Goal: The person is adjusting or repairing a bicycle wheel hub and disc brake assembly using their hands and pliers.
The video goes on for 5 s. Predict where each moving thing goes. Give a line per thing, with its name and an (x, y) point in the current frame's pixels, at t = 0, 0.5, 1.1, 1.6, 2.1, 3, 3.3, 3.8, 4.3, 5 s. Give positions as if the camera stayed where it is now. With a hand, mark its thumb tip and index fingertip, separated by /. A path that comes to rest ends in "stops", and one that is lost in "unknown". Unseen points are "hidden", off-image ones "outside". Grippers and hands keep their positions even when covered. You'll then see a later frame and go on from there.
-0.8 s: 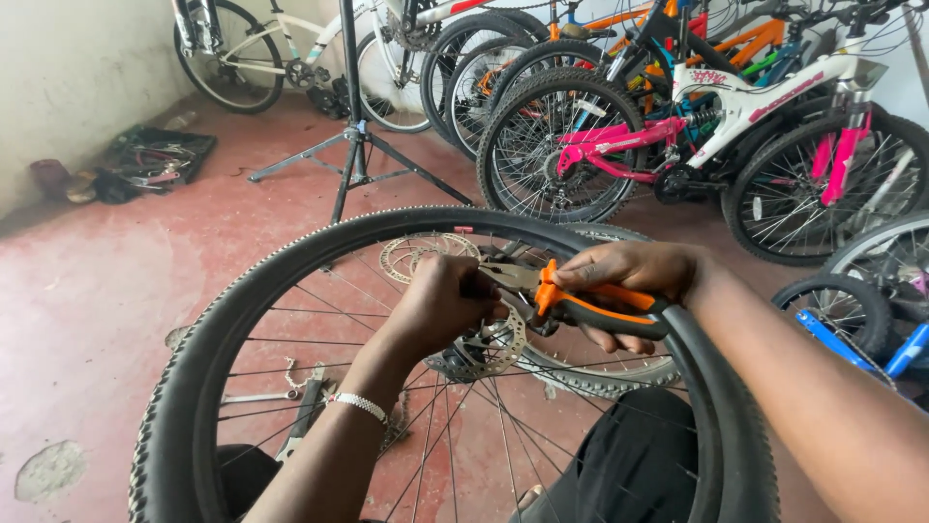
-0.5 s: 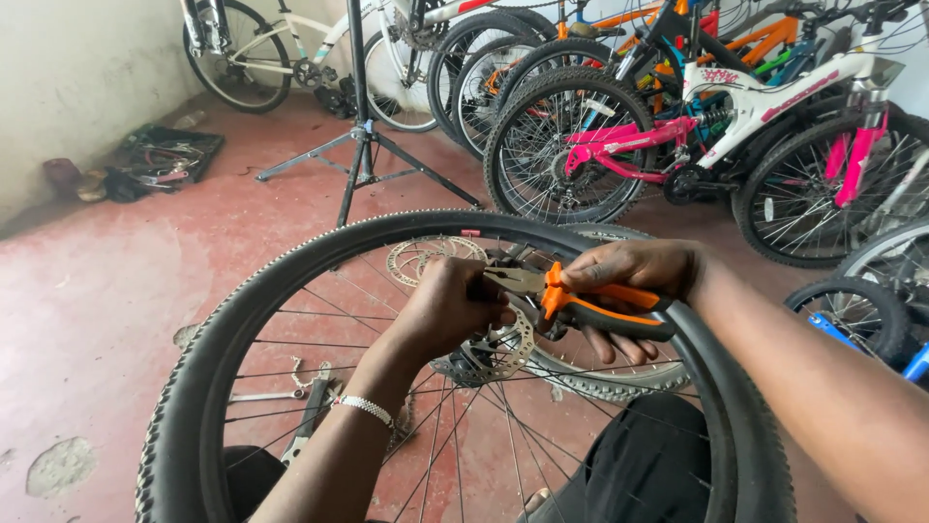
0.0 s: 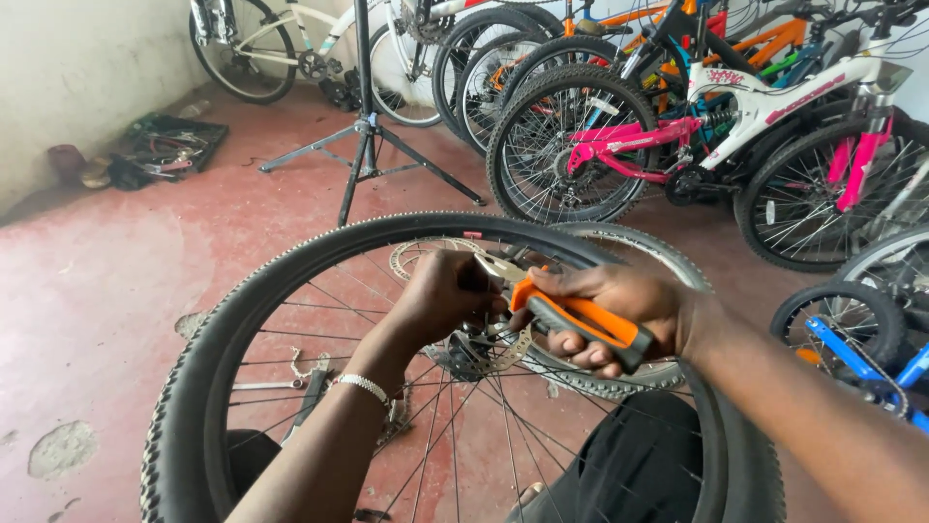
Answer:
orange and grey pliers: (563, 309) (561, 326) (551, 336) (558, 340) (556, 339) (519, 349) (510, 334) (591, 304) (581, 298) (582, 278)
left hand: (501, 303)/(491, 295) (505, 307)/(498, 299) (496, 309)/(492, 303) (490, 314)/(492, 299) (497, 314)/(495, 304) (493, 312)/(483, 308) (486, 305)/(470, 302) (520, 292)/(521, 281) (511, 295)/(512, 282) (508, 289)/(506, 284)
right hand: (538, 264)/(536, 325) (540, 273)/(539, 331) (552, 293)/(504, 333) (550, 299)/(508, 344) (555, 299)/(507, 341) (504, 321)/(489, 335) (499, 306)/(480, 309) (581, 262)/(565, 309) (565, 258)/(568, 315) (570, 253)/(572, 300)

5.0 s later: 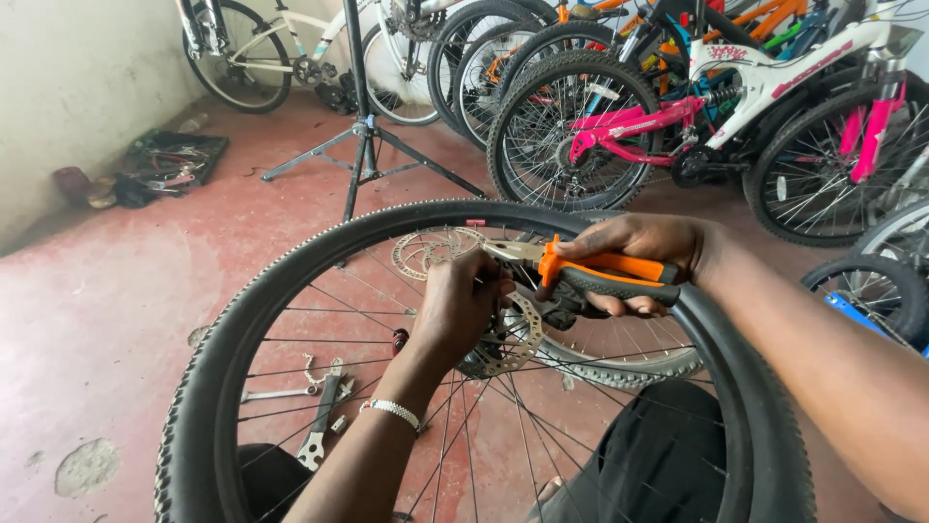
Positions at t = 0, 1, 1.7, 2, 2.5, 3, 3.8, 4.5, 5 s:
orange and grey pliers: (584, 269) (572, 290) (512, 317) (501, 310) (552, 303) (528, 319) (598, 257) (628, 273) (719, 291)
small metal hex key: (504, 266) (503, 272) (499, 259) (497, 252) (493, 239) (476, 250) (384, 295) (349, 281) hidden
left hand: (508, 283)/(506, 279) (514, 291)/(513, 283) (489, 293)/(490, 288) (486, 287)/(485, 284) (500, 252)/(504, 244) (480, 260)/(478, 253) (416, 334)/(397, 301) (363, 303)/(366, 306) (215, 309)/(201, 345)
right hand: (569, 243)/(574, 292) (564, 254)/(543, 300) (503, 268)/(489, 308) (501, 261)/(482, 302) (532, 250)/(515, 300) (528, 270)/(494, 318) (570, 252)/(581, 245) (612, 280)/(625, 280) (691, 290)/(705, 304)

